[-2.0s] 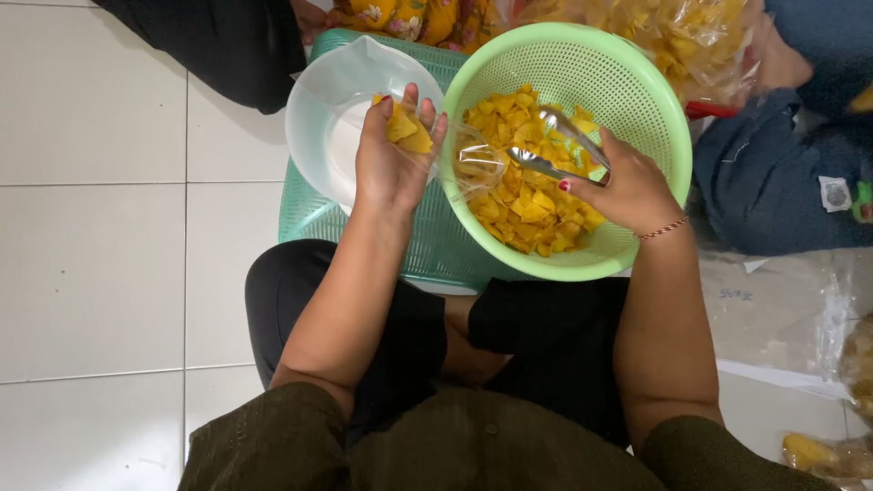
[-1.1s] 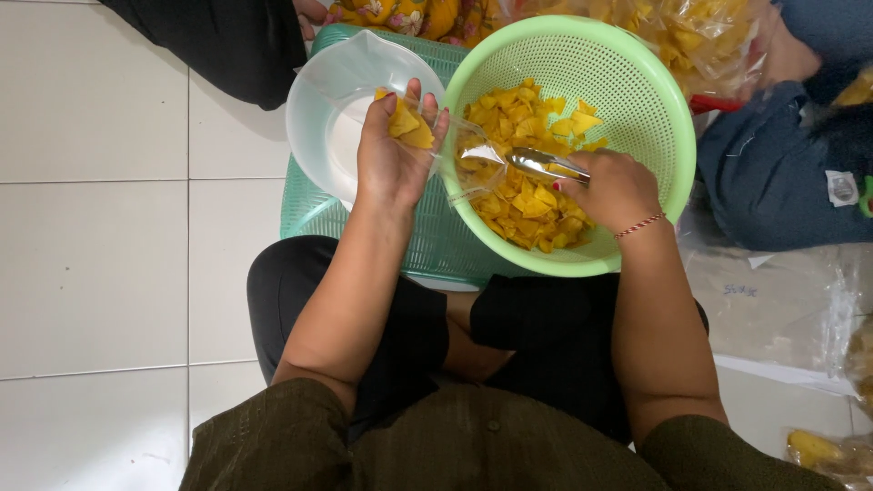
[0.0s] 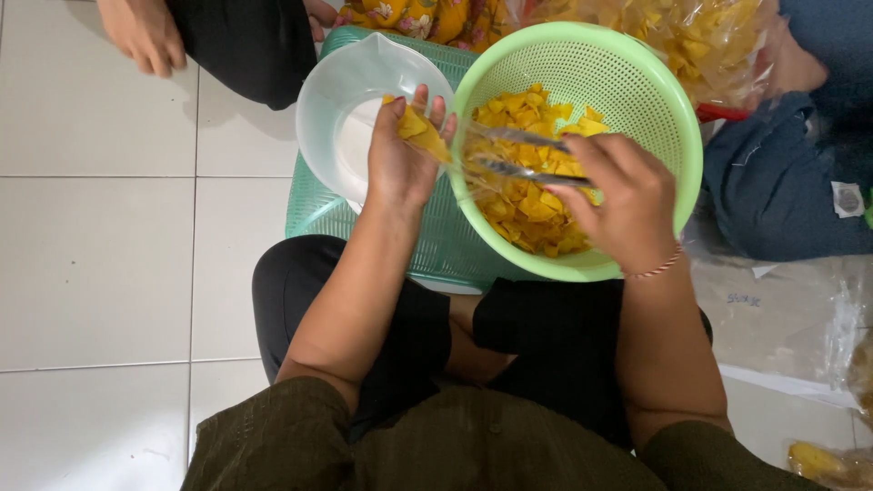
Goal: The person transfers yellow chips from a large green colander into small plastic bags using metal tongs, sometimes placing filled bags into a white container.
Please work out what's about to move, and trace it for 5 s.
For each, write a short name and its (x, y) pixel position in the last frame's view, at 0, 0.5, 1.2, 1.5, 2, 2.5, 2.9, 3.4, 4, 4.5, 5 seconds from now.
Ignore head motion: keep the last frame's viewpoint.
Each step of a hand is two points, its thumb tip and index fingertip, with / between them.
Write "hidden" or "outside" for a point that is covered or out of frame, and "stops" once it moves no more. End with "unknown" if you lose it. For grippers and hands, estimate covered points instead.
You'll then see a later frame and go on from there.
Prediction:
metal tongs: (535, 155) (563, 159) (574, 157) (576, 161) (569, 166) (556, 167) (588, 148) (528, 161) (591, 151) (547, 166) (561, 160)
right hand: (548, 182)/(565, 137) (576, 182)/(595, 155) (589, 176)/(591, 167) (596, 173)/(593, 180) (588, 178)/(584, 184) (575, 180)/(572, 177) (599, 172)/(605, 141) (551, 187)/(555, 148) (605, 176)/(615, 139) (551, 195)/(581, 172) (568, 184)/(581, 153)

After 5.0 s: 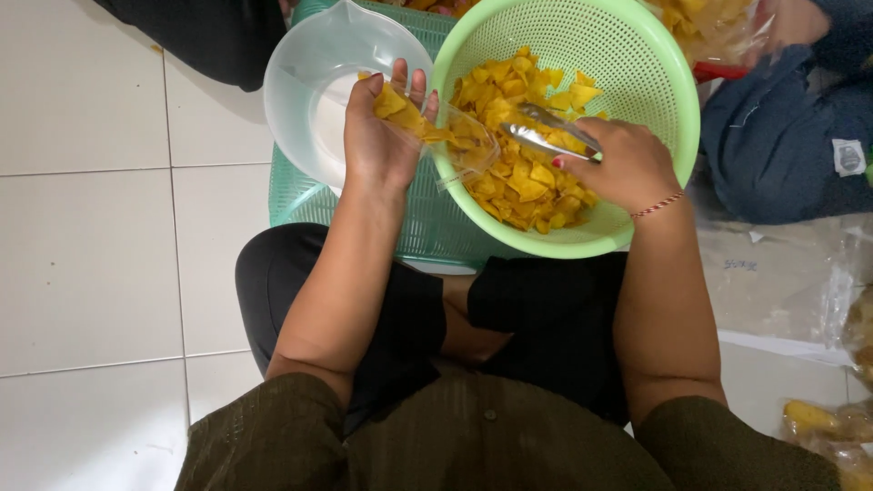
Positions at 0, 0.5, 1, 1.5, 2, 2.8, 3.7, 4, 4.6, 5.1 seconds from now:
metal tongs: (557, 136) (564, 136) (573, 138) (504, 147) (499, 150) (524, 147) (589, 148) (580, 144) stops
small clear plastic bag of chips: (424, 125) (424, 124) (423, 127) (428, 123) (434, 115) (416, 110) (400, 110) stops
left hand: (376, 83)/(378, 74) (375, 79)/(377, 73) (374, 85)/(376, 77) (389, 89)/(396, 73) (429, 102)/(406, 84) (378, 82)/(379, 73) (366, 81)/(358, 65) (366, 82)/(354, 66) (365, 78)/(358, 73) (362, 82)/(356, 79)
right hand: (564, 162)/(577, 128) (583, 157)/(588, 131) (580, 156)/(580, 129) (523, 164)/(527, 126) (517, 164)/(524, 131) (530, 166)/(549, 141) (608, 168)/(617, 151) (599, 162)/(606, 146) (599, 159)/(595, 143) (595, 164)/(589, 146)

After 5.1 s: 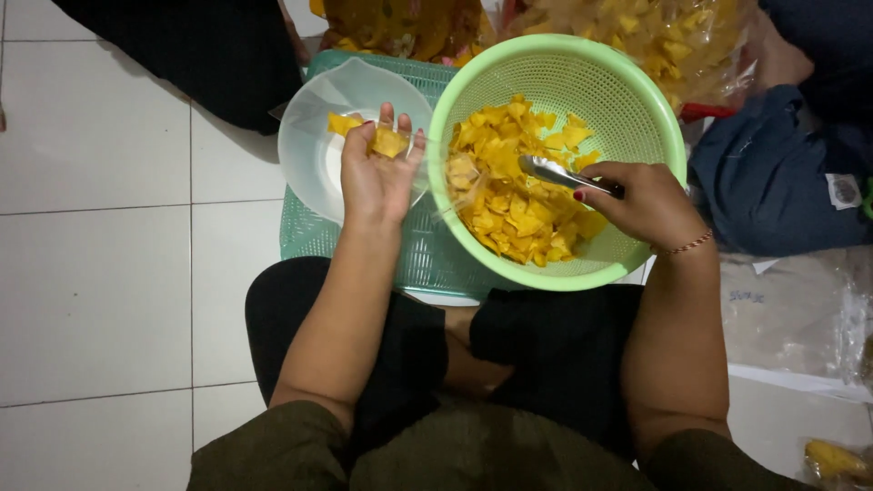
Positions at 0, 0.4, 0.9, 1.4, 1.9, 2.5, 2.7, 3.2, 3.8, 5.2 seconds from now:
metal tongs: (569, 177) (567, 180) (564, 180) (574, 163) (547, 172) (506, 181) (508, 180) (524, 183) (544, 165) (548, 172)
left hand: (369, 125)/(364, 122) (370, 124)/(367, 122) (369, 123)/(368, 119) (372, 123)/(373, 119) (374, 124)/(372, 119) (384, 126)/(379, 120) (379, 124)/(379, 118) (384, 127)/(384, 115) stops
right hand: (585, 197)/(581, 181) (581, 197)/(578, 182) (579, 199)/(578, 185) (587, 191)/(583, 165) (561, 198)/(564, 160) (535, 197)/(536, 168) (536, 196)/(538, 164) (534, 210)/(535, 166) (558, 188)/(572, 173) (564, 199)/(573, 164)

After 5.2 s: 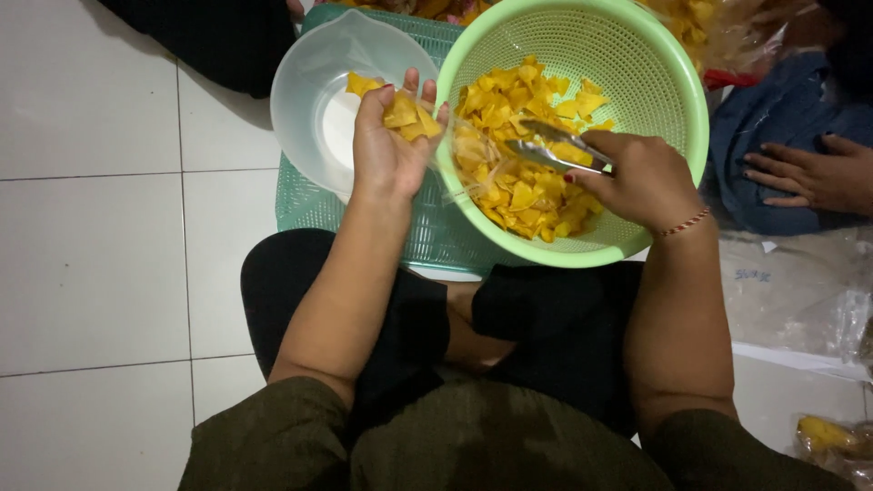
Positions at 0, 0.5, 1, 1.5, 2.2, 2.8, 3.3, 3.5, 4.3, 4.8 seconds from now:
metal tongs: (561, 149) (590, 145) (578, 143) (530, 157) (513, 150) (594, 105) (552, 161) (584, 167) (595, 155) (572, 147)
small clear plastic bag of chips: (419, 121) (414, 120) (414, 118) (414, 117) (416, 118) (400, 116) (406, 115) (406, 115) (410, 115) (417, 121)
left hand: (388, 93)/(393, 83) (383, 91)/(384, 80) (380, 90)/(382, 82) (380, 90)/(386, 77) (389, 90)/(392, 80) (362, 87)/(366, 79) (373, 89)/(376, 81) (372, 89)/(373, 86) (375, 88)/(381, 80) (381, 89)/(384, 84)
right hand: (577, 177)/(588, 141) (609, 169)/(616, 146) (597, 165)/(598, 139) (552, 159)/(564, 136) (541, 146)/(546, 135) (583, 154)/(618, 76) (566, 187)/(572, 151) (594, 190)/(609, 164) (605, 183)/(610, 138) (579, 181)/(585, 124)

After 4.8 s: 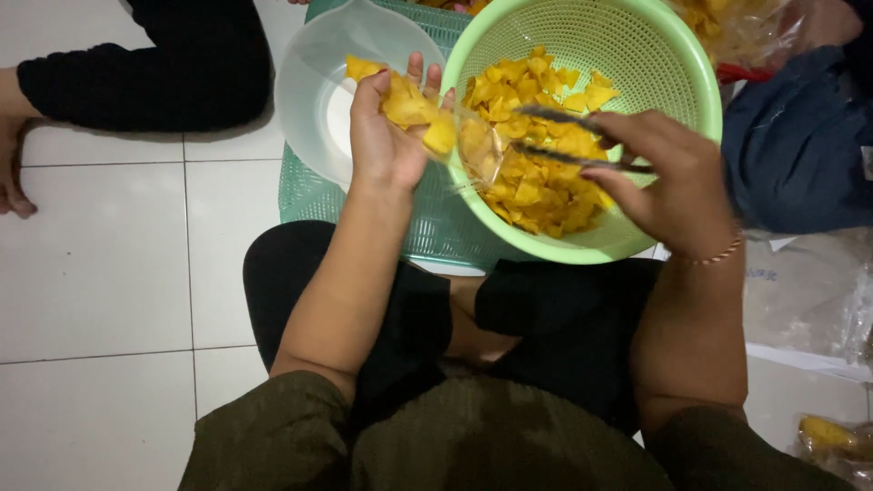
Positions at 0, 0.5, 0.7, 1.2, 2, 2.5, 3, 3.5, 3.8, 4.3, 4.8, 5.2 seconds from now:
metal tongs: (580, 140) (560, 149) (542, 151) (595, 126) (556, 145) (592, 152) (510, 148) (517, 144) (520, 139) (532, 144) (607, 123) (632, 90)
small clear plastic bag of chips: (420, 112) (416, 111) (417, 111) (414, 111) (411, 110) (412, 109) (417, 105) (413, 98) (416, 103) (419, 103) (416, 108) (395, 158)
left hand: (384, 78)/(387, 73) (378, 77)/(384, 69) (381, 78)/(388, 72) (375, 77)/(383, 67) (374, 75)/(385, 62) (375, 75)/(380, 64) (389, 79)/(401, 74) (393, 86)/(404, 55) (387, 86)/(394, 65) (403, 87)/(418, 62) (368, 75)/(408, 82) (357, 171)/(401, 156)
right hand: (586, 175)/(594, 117) (583, 174)/(584, 136) (557, 178)/(565, 141) (607, 152)/(611, 117) (577, 164)/(583, 140) (602, 178)/(604, 136) (542, 171)/(547, 134) (547, 168)/(553, 129) (547, 170)/(555, 124) (548, 179)/(558, 120) (594, 175)/(624, 100) (624, 137)/(651, 92)

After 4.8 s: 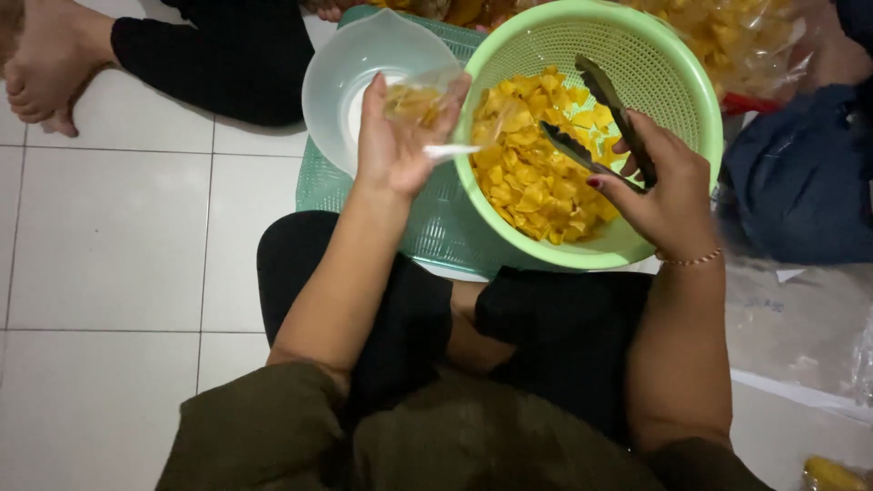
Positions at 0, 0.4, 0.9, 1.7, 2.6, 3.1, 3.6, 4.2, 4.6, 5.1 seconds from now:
metal tongs: (606, 134) (633, 104) (599, 126) (539, 163) (492, 212) (503, 222) (562, 183) (574, 169) (598, 170) (609, 187)
small clear plastic bag of chips: (423, 112) (399, 157) (392, 161) (392, 161) (400, 149) stops
left hand: (379, 77)/(418, 88) (361, 167)/(406, 156) (379, 236)/(343, 181) (391, 223)/(392, 208) (415, 194)/(418, 181) (412, 190)/(415, 177) (403, 201)/(407, 184) (401, 202)/(405, 188) (401, 206)/(402, 190) (399, 211)/(398, 188)
right hand: (591, 184)/(622, 112) (624, 149)/(651, 107) (619, 162)/(618, 135) (563, 177)/(557, 158) (533, 229)/(528, 201) (533, 252)/(535, 195) (584, 209)/(594, 185) (590, 192)/(606, 170) (622, 192)/(633, 176) (635, 211)/(635, 196)

